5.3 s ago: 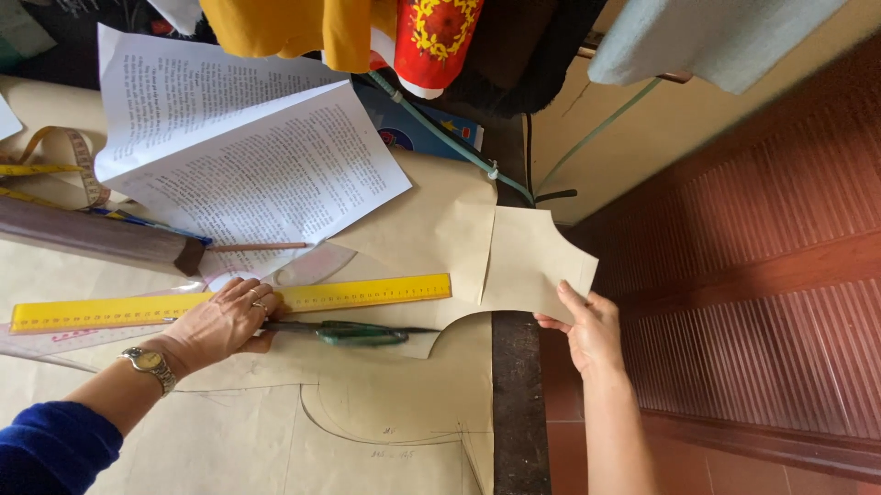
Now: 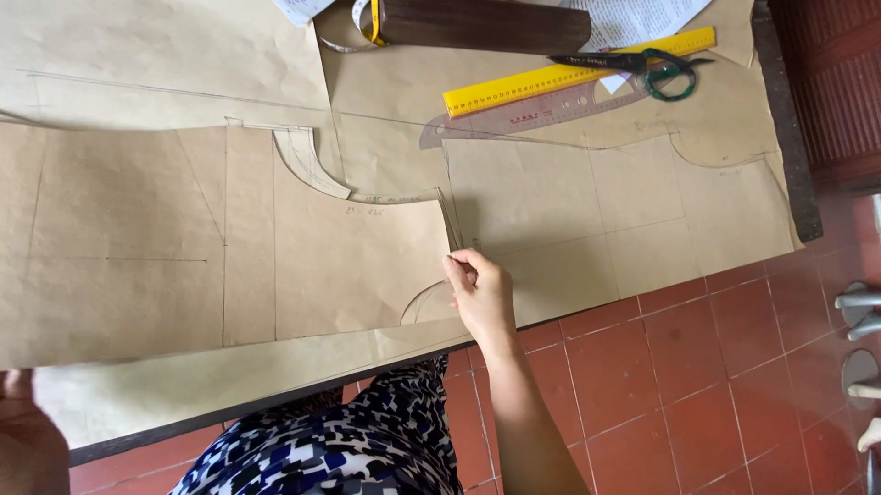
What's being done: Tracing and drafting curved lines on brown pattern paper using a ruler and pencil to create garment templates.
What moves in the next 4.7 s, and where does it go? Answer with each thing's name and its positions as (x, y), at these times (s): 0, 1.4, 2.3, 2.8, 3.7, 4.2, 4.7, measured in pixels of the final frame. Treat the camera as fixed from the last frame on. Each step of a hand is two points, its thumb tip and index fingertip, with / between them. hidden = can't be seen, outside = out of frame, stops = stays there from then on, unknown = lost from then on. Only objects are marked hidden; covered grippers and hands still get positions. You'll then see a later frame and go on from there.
brown paper bodice pattern with dart lines: (179, 241) (200, 240) (204, 244) (203, 243) stops
left hand: (7, 370)/outside (131, 338)/(130, 354) (116, 346)/(116, 350) (113, 345)/(111, 344) (116, 345)/(118, 353) (119, 340)/(120, 346) (119, 338)/(120, 345)
right hand: (447, 262)/(443, 266) (452, 257)/(459, 267) (441, 305)/(453, 269) (443, 302)/(455, 267) (439, 298)/(451, 264) (419, 303)/(451, 263) (418, 304)/(452, 263)

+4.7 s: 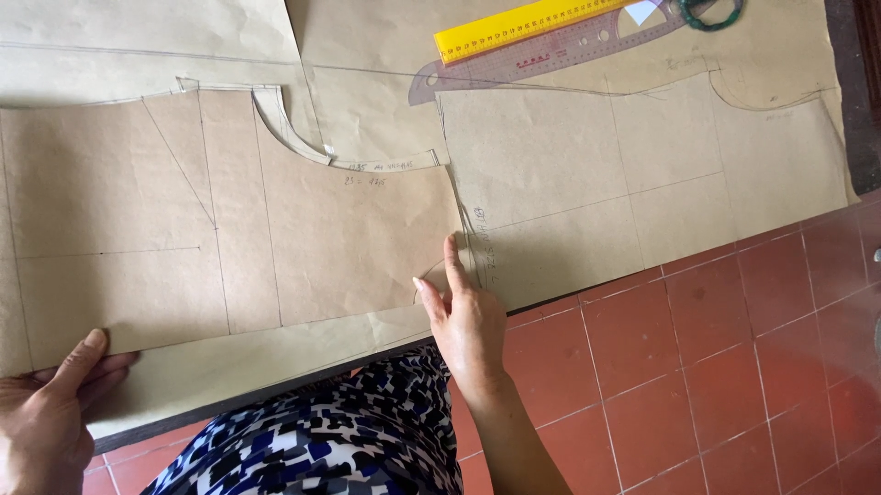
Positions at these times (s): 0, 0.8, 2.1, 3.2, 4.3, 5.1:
brown paper bodice pattern with dart lines: (168, 227) (169, 234) (117, 247) (143, 231) (204, 220) (206, 192)
left hand: (103, 332)/(106, 338) (115, 335)/(118, 344) (34, 354)/(36, 378) (253, 300)/(246, 304) (420, 268)/(435, 238) (426, 260)/(442, 208)

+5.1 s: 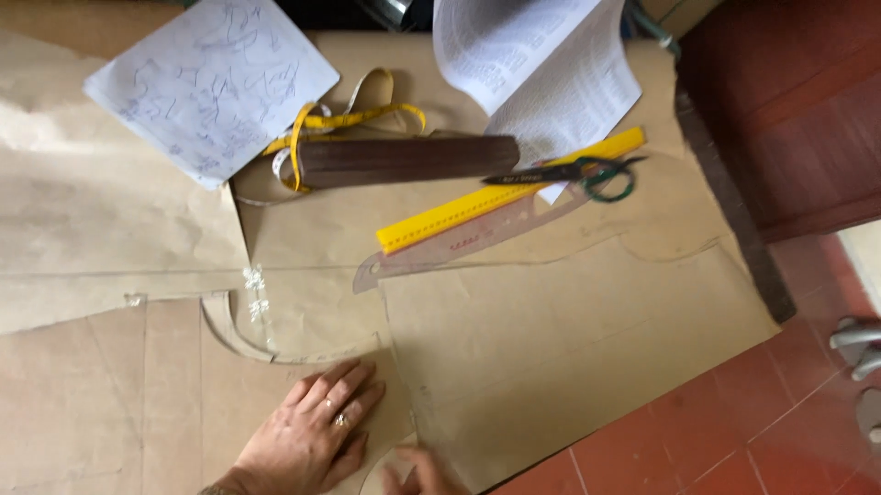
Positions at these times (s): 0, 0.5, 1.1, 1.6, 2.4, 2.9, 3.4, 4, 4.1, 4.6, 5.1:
yellow straight ruler: (512, 190) (512, 190) (512, 190) (512, 190) (531, 183) (644, 239) (792, 313) (452, 359) (429, 374) (377, 417) (383, 420)
green-handled scissors: (571, 172) (571, 172) (563, 168) (625, 190) (603, 198) stops
brown paper bodice pattern with dart lines: (124, 406) (193, 350) (293, 386) (256, 394) (164, 414) (115, 434) (109, 425) (113, 434) (116, 437) (113, 427) (127, 423)
left hand: (365, 440)/(378, 384) (367, 402)/(384, 378) (334, 407)/(346, 387) unknown

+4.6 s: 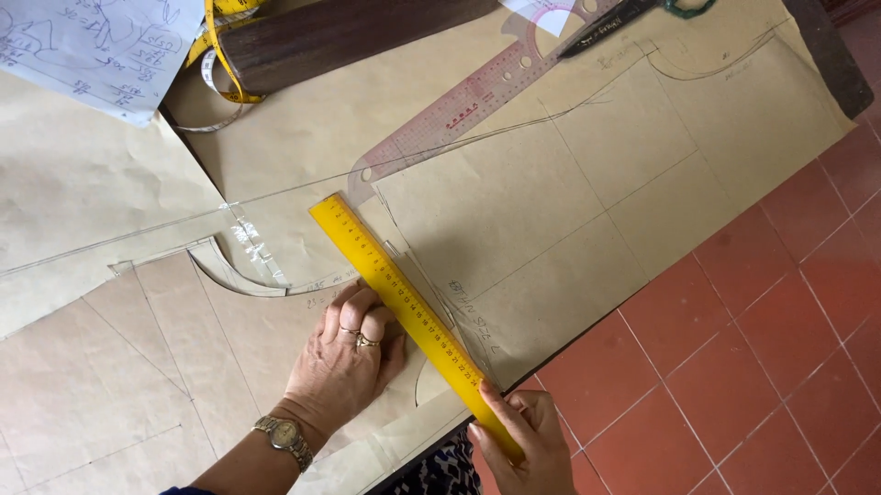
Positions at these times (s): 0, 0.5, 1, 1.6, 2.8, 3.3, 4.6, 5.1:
yellow straight ruler: (420, 327) (424, 330) (424, 331) (433, 331) (433, 324) (432, 326) (433, 326) (386, 273)
brown paper bodice pattern with dart lines: (151, 399) (159, 393) (161, 389) (167, 386) (183, 377) (173, 379) (187, 357) (210, 277)
left hand: (402, 336)/(387, 311) (407, 333)/(407, 284) (409, 333)/(411, 278) (411, 334)/(416, 280) (414, 334)/(420, 285) (414, 336)/(418, 283) (418, 334)/(424, 283) (399, 307)/(410, 292)
right hand: (476, 430)/(491, 386) (480, 427)/(499, 386) (484, 433)/(503, 397) (482, 435)/(503, 397) (486, 433)/(504, 397) (487, 431)/(502, 394) (486, 404)/(488, 413) (632, 132)/(626, 129)

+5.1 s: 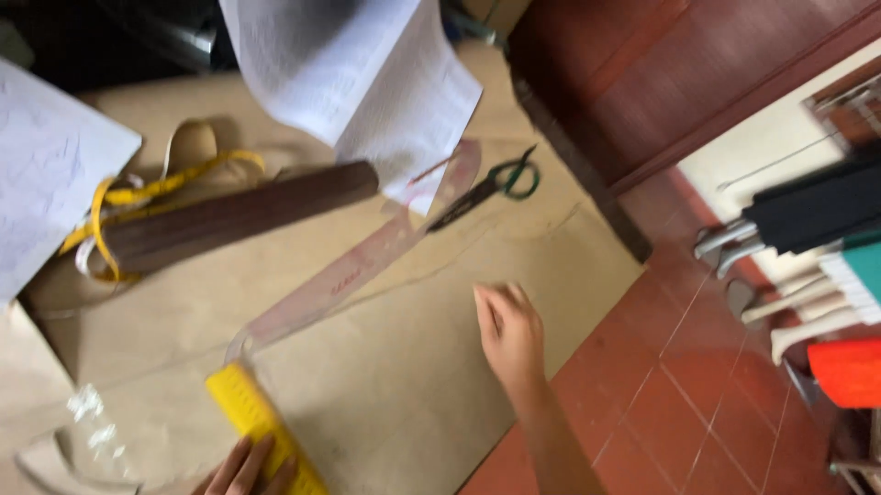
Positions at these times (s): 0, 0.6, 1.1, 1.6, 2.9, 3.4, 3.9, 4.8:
yellow straight ruler: (268, 433) (277, 448) (284, 486) (286, 489) (302, 477) (377, 447) (419, 431) (394, 445)
brown paper bodice pattern with dart lines: (34, 479) outside outside outside outside outside outside outside
wooden pencil: (434, 168) (417, 177) (319, 390) (303, 421) hidden hidden outside outside
left hand: (279, 474)/(292, 455) outside/(289, 456) outside/(282, 470) outside/(281, 470) outside/(296, 455) outside/(284, 464) stops
right hand: (478, 297)/(475, 292) (429, 166)/(429, 170) (329, 368)/(313, 367) (291, 424)/(277, 414) unknown

